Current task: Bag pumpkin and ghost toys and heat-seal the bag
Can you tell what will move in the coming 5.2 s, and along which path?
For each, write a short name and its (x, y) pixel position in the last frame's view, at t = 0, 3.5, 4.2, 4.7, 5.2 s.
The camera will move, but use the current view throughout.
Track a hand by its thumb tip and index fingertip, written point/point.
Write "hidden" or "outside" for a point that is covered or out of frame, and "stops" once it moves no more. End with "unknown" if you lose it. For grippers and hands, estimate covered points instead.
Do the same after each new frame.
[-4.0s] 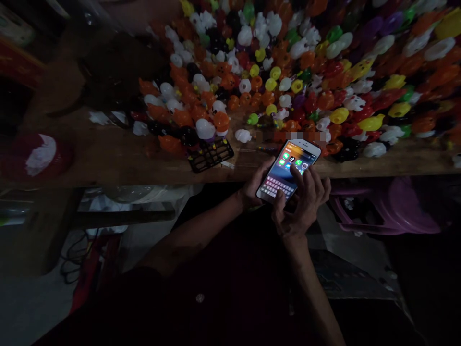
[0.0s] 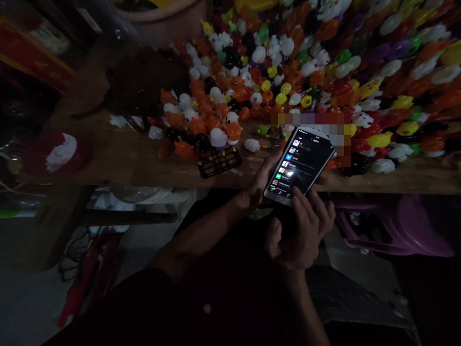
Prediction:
right hand: (275, 217)/(290, 194) (295, 205)/(313, 184) (289, 219)/(305, 198) (290, 220)/(297, 204) (288, 219)/(289, 202)

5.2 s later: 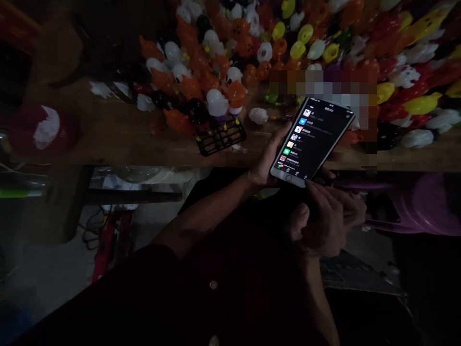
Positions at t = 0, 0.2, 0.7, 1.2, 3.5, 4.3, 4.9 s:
white smartphone: (313, 141) (312, 141) (315, 142) (317, 145) (320, 151) stops
left hand: (288, 122)/(333, 134) (289, 120)/(334, 137) (291, 121)/(340, 139) (293, 127)/(331, 133) (299, 132)/(328, 135) (297, 134)/(327, 141) (300, 133)/(327, 149)
right hand: (299, 202)/(303, 184) (294, 205)/(296, 191) (290, 202)/(287, 194) (302, 190)/(317, 171) (302, 185)/(316, 166) (302, 186)/(317, 167) (304, 182)/(316, 166)

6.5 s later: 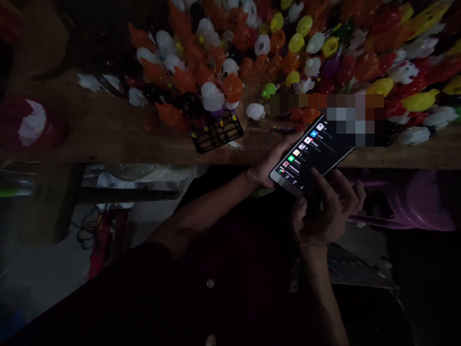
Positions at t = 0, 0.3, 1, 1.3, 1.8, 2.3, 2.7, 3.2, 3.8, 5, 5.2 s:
white smartphone: hidden hidden (316, 154) (317, 154) (317, 154) (315, 147) (312, 134) (304, 114) (302, 117) hidden hidden
right hand: (298, 196)/(313, 173) (295, 195)/(311, 171) (299, 189)/(312, 169) (307, 187)/(323, 166) (307, 192)/(321, 173) (300, 197)/(308, 179) (291, 182)/(294, 168) (284, 161)/(286, 147) (282, 167)/(284, 151) (303, 172)/(307, 155) (302, 163)/(310, 140)

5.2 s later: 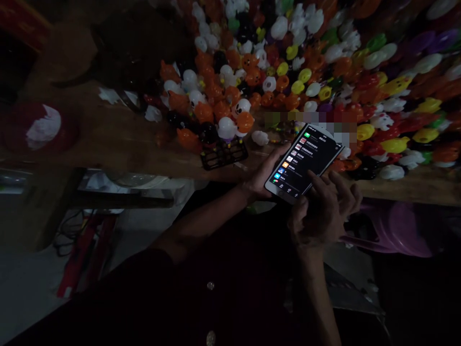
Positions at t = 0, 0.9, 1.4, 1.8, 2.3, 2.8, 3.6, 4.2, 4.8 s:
right hand: (300, 193)/(308, 175) (300, 206)/(304, 190) (300, 206)/(302, 191) (297, 201)/(303, 186) (299, 198)/(305, 184) (300, 197)/(306, 183) (298, 200)/(305, 182) (297, 196)/(303, 180) (304, 199)/(313, 181)

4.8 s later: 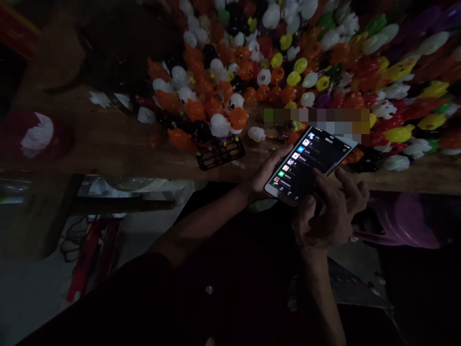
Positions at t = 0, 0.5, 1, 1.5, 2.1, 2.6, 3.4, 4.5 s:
right hand: (303, 195)/(312, 177) (308, 199)/(313, 184) (306, 198)/(308, 184) (303, 197)/(306, 184) (303, 196)/(307, 179) (299, 190)/(313, 171) (330, 210)/(343, 186) (285, 197)/(277, 197)

